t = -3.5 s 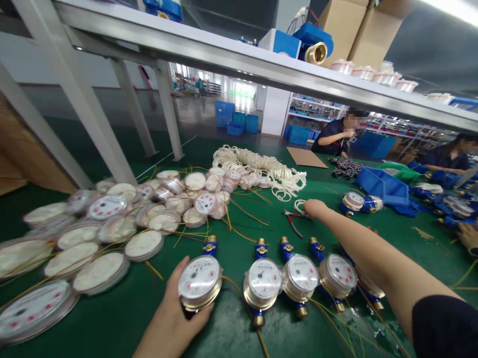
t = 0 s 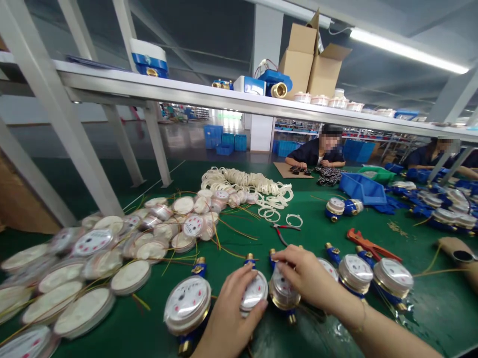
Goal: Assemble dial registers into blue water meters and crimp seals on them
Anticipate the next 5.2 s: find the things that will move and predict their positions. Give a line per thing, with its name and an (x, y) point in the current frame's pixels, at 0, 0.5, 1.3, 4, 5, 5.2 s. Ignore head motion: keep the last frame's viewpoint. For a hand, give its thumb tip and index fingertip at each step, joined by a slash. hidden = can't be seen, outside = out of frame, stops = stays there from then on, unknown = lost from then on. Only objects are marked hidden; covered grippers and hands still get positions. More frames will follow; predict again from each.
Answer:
blue water meter with white dial: (252, 291) (254, 296) (242, 279) stops
white plastic seal ring: (294, 221) (294, 217) (297, 270) (289, 270) stops
white plastic seal ring: hidden hidden hidden (278, 190) (343, 304) (351, 302)
white plastic seal ring: hidden hidden hidden (281, 187) (361, 311) (377, 299)
left hand: (260, 299)/(260, 274) (258, 310)/(247, 272) (268, 293)/(277, 268) unknown
right hand: (281, 262)/(272, 258) (294, 219)/(295, 214) (313, 276)/(313, 276) (273, 194)/(273, 196) (377, 308)/(361, 299) (392, 301)/(373, 288)

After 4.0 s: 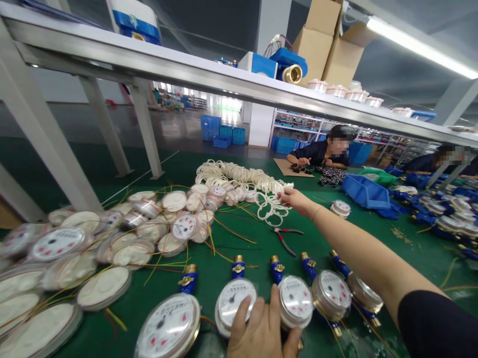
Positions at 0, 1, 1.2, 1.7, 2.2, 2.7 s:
blue water meter with white dial: (364, 292) (364, 292) (364, 292) (364, 292) (364, 292) (368, 277)
white plastic seal ring: (282, 191) (369, 342) (379, 339) (343, 273) (341, 276) (341, 276)
white plastic seal ring: (286, 188) (397, 356) (409, 335) (385, 271) (373, 268) (372, 273)
right hand: (277, 195)/(277, 197) (418, 354)/(395, 339) (431, 341)/(402, 319) (403, 267)/(388, 268) (390, 264)/(378, 257) (379, 286)/(381, 268)

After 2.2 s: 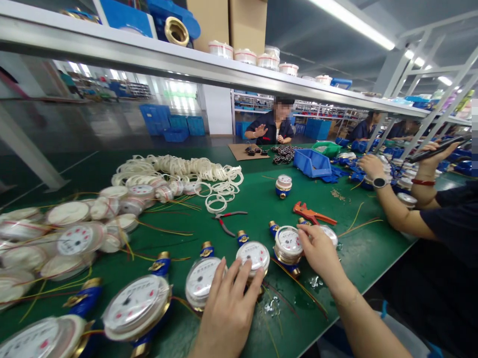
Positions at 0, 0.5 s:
right hand: (300, 233)/(296, 228) (291, 254)/(299, 237)

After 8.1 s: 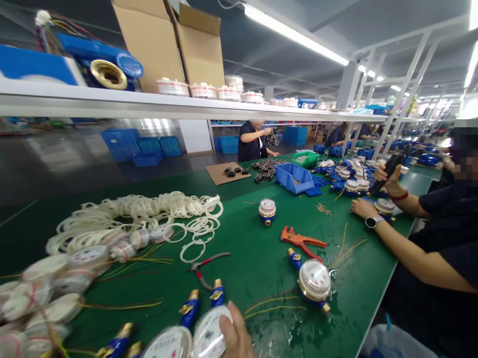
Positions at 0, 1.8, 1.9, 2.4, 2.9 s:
blue water meter with white dial: (314, 280) (314, 280) (318, 280) (306, 301) (300, 319)
orange-red stripping pliers: (300, 241) (300, 241) (300, 240) (305, 231) (384, 270)

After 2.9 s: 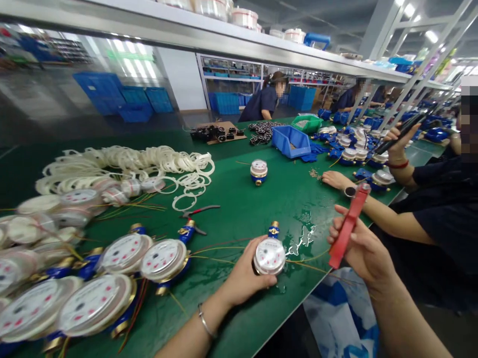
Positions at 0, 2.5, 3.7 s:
blue water meter with white dial: (270, 258) (278, 255) (283, 252)
left hand: (278, 281)/(268, 236) (265, 288)/(267, 232) (291, 270)/(282, 233)

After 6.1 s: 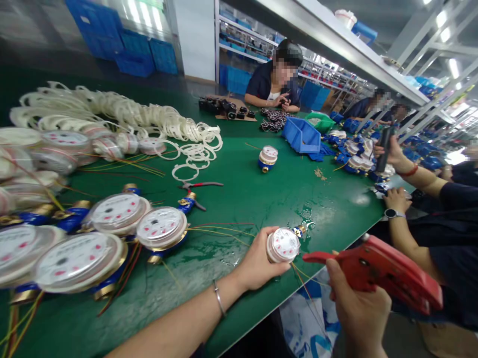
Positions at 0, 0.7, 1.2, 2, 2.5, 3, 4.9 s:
blue water meter with white dial: (284, 246) (281, 244) (281, 245) (261, 253) (249, 271) (246, 279) hidden
orange-red stripping pliers: (377, 271) (337, 197) (312, 190) (311, 212) (311, 223) (314, 224) (314, 224)
left hand: (287, 267)/(280, 230) (288, 266)/(273, 224) (286, 266)/(271, 226) (268, 275)/(267, 228) (253, 313)/(263, 251) (244, 315)/(262, 258) unknown
right hand: (328, 262)/(333, 259) (314, 205)/(316, 210) (299, 202)/(302, 206) unknown

